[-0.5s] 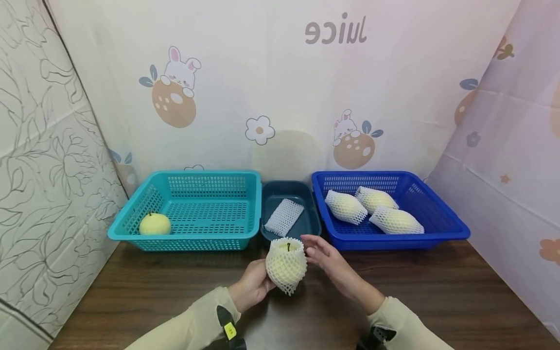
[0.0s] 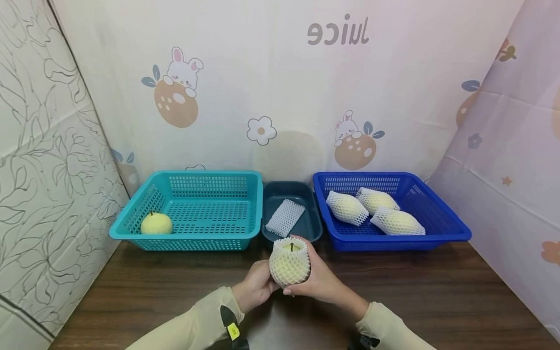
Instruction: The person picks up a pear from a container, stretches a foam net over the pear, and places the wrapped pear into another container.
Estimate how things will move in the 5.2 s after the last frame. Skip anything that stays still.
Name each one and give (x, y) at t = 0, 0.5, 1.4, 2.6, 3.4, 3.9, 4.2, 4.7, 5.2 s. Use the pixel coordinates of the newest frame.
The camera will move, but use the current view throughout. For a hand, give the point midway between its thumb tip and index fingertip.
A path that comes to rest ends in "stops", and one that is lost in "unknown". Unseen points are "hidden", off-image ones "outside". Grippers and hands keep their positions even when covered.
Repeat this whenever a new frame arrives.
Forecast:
yellow pear: (290, 263) (291, 260) (338, 204) (392, 185) (378, 194) (372, 202) (371, 203) (357, 223) (365, 227)
white foam net: (290, 263) (291, 260) (338, 204) (390, 183) (376, 193) (369, 201) (369, 202) (354, 223) (363, 226)
left hand: (292, 259) (290, 257) (266, 229) (252, 239) stops
right hand: (296, 264) (297, 262) (348, 200) (398, 191) (388, 197) (383, 204) (382, 202) (353, 218) (344, 239)

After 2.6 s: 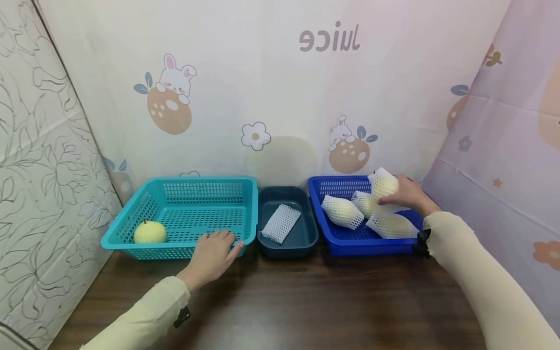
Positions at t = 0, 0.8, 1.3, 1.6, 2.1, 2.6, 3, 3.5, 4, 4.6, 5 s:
yellow pear: (386, 188) (372, 197) (367, 205) (366, 206) (352, 226) (359, 230) stops
white foam net: (384, 186) (371, 196) (364, 204) (363, 205) (349, 227) (357, 229) stops
left hand: (247, 244) (248, 243) (247, 244) (247, 245) (247, 245) (247, 246) (247, 245) (247, 243) (234, 232) (160, 213) (152, 238)
right hand: (392, 194) (382, 199) (378, 207) (376, 205) (348, 221) (339, 243) (340, 244) stops

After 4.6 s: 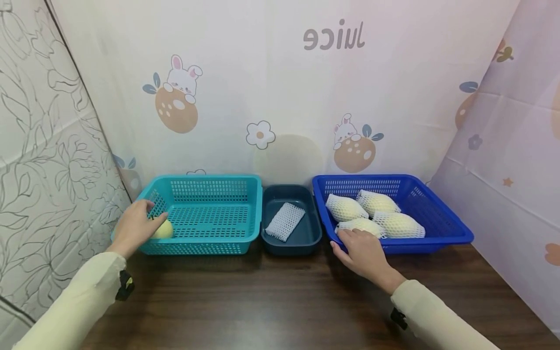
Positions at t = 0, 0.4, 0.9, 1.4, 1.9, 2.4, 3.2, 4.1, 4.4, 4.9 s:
yellow pear: (161, 229) (159, 229) (164, 229) (166, 227) (161, 218) (175, 210) (228, 223) (271, 273) (277, 281) (283, 286)
left hand: (167, 210) (159, 234) (165, 234) (170, 227) (166, 219) (180, 209) (238, 223) (282, 273) (288, 281) (294, 289)

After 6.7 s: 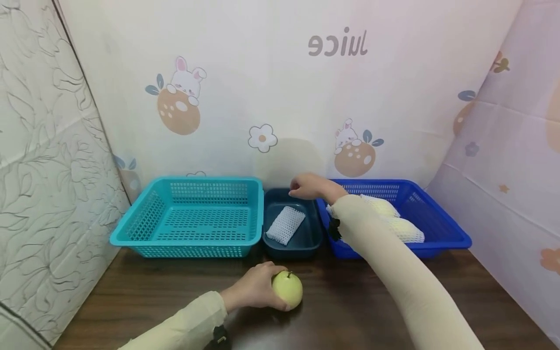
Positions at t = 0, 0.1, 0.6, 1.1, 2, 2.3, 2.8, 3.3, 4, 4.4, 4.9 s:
white foam net: (285, 225) (285, 225) (285, 225) (284, 230) (287, 231) (288, 225) (293, 209) (298, 208) (309, 235) (307, 233) (299, 234)
left hand: (297, 293) (297, 293) (297, 293) (297, 293) (297, 292) (298, 293) (299, 292) (298, 292) (299, 290) (297, 276) (288, 243)
right hand: (298, 193) (295, 193) (292, 207) (300, 219) (300, 216) (303, 207) (307, 190) (314, 191) (331, 223) (332, 222) (323, 221)

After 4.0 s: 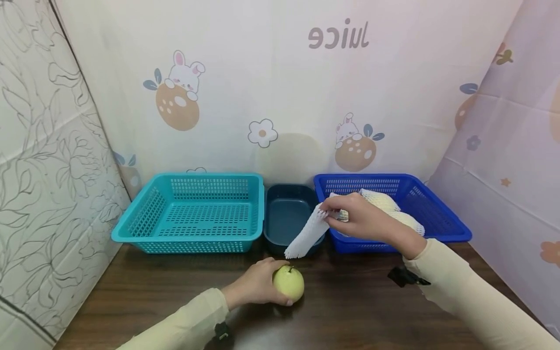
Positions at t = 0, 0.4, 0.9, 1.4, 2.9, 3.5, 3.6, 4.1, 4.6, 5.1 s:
white foam net: (309, 231) (307, 230) (299, 230) (297, 235) (275, 220) (284, 225) (289, 228) (283, 232) (287, 233) (287, 253)
left hand: (300, 285) (298, 272) (288, 239) (298, 243) (289, 219) (291, 228) (288, 222) (291, 227) (290, 231) (288, 250)
right hand: (331, 219) (332, 218) (323, 217) (318, 227) (300, 227) (307, 226) (304, 228) (303, 219) (307, 221) (307, 250)

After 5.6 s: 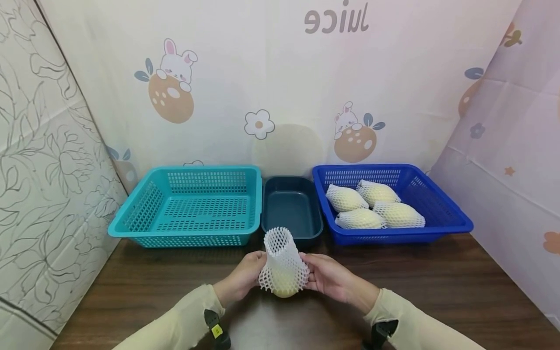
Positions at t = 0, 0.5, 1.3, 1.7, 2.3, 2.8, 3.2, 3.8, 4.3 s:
yellow pear: (284, 278) (284, 278) (284, 277) (284, 270) (283, 259) (284, 254) (290, 248) (288, 252) (290, 246)
white foam net: (283, 261) (285, 266) (286, 265) (284, 257) (283, 248) (284, 244) (291, 239) (289, 243) (291, 236)
left hand: (280, 257) (278, 262) (277, 257) (275, 253) (272, 244) (278, 241) stops
right hand: (305, 259) (307, 269) (306, 267) (304, 261) (303, 252) (305, 245) (311, 239) (308, 239) (311, 242)

